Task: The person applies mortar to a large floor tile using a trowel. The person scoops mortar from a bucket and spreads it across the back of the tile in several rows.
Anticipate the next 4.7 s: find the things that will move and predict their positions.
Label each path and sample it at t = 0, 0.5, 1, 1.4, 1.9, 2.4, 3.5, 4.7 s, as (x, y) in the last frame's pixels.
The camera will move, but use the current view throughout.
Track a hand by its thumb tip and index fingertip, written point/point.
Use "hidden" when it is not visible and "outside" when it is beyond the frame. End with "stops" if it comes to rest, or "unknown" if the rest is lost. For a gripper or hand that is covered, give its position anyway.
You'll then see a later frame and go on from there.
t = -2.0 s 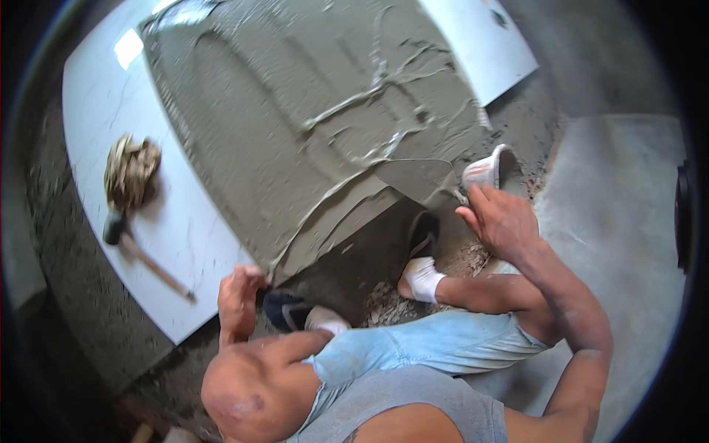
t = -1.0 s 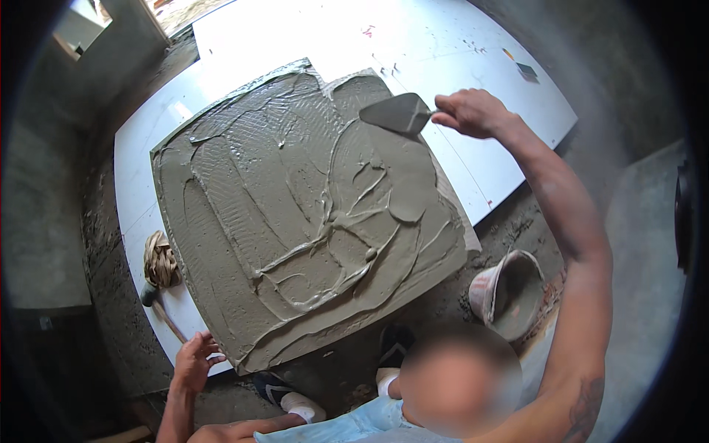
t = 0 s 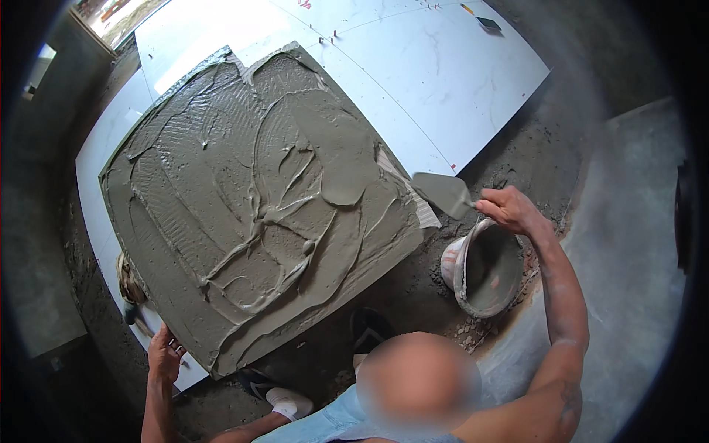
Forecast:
metal trowel with wooden handle: (454, 197) (384, 121) (445, 199) (465, 209) (420, 245) (292, 260) (276, 130) (193, 131)
left hand: (161, 319)/(176, 318) (161, 315)/(176, 316) (161, 316)/(174, 313) (159, 316)/(173, 317) (130, 329)/(136, 333) (211, 422)/(195, 399) (213, 424)/(193, 398) (205, 439)/(181, 416)
right hand: (479, 198)/(493, 203) (410, 105)/(441, 124) (473, 204)/(491, 204) (491, 210)/(504, 216) (444, 265)/(462, 272) (324, 272)/(348, 279) (284, 135)/(307, 156) (200, 130)/(224, 147)

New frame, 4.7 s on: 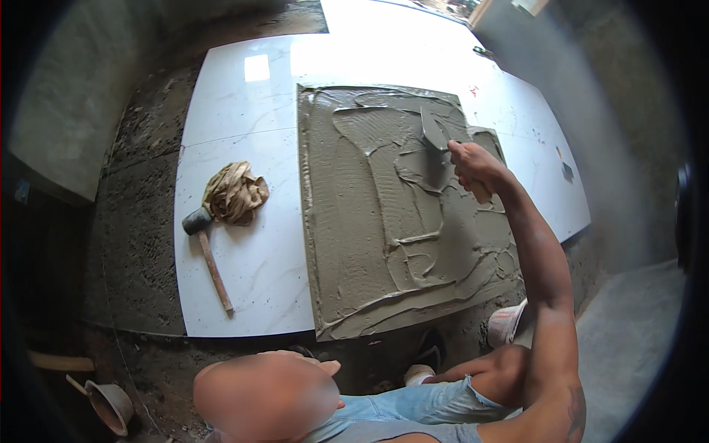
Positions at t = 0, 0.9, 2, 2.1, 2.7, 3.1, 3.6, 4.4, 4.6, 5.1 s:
metal trowel with wooden handle: (436, 137) (388, 287) (423, 300) (424, 302) (399, 117) (441, 275) (435, 176) (467, 289) (474, 284) (453, 116)
left hand: (333, 403)/(332, 365) (337, 411)/(318, 375) (357, 408)/(336, 371) (357, 409)/(336, 372) (361, 410)/(334, 375) (362, 409)/(334, 370) (362, 409)/(335, 370) (363, 400)/(342, 361) (357, 395)/(342, 355) (347, 394)/(338, 357)
right hand: (446, 142)/(451, 164) (416, 295)/(433, 280) (461, 305)/(468, 288) (460, 303)/(467, 286) (415, 117)/(430, 127) (472, 277)/(482, 265) (464, 182)/(473, 175) (494, 292)/(505, 284) (501, 288)/(510, 277) (466, 117)/(477, 125)

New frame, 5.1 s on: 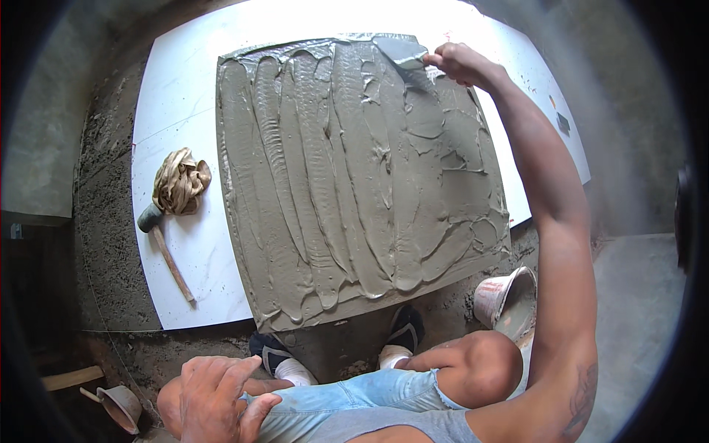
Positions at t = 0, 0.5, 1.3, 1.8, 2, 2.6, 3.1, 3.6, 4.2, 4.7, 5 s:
metal trowel with wooden handle: (410, 56) (473, 266) (438, 83) (489, 256) (407, 174) (361, 90) (464, 106) (294, 143) (460, 130) (361, 176) (288, 209)
left hand: (271, 399)/(253, 363) (265, 380)/(251, 341) (271, 385)/(256, 344) (277, 377)/(258, 340) (291, 387)/(278, 352) (257, 398)/(249, 361) (264, 393)/(257, 355) (274, 405)/(263, 367) (260, 400)/(253, 366) (280, 401)/(269, 364) (274, 409)/(264, 374)
right hand: (425, 55)/(442, 64) (499, 274)/(512, 266) (458, 86)/(471, 106) (511, 273)/(519, 271) (443, 193)/(455, 188) (381, 94)/(397, 97) (475, 108)/(477, 130) (318, 151)/(342, 155) (473, 137)/(484, 147) (384, 187)/(404, 193) (317, 223)/(342, 218)

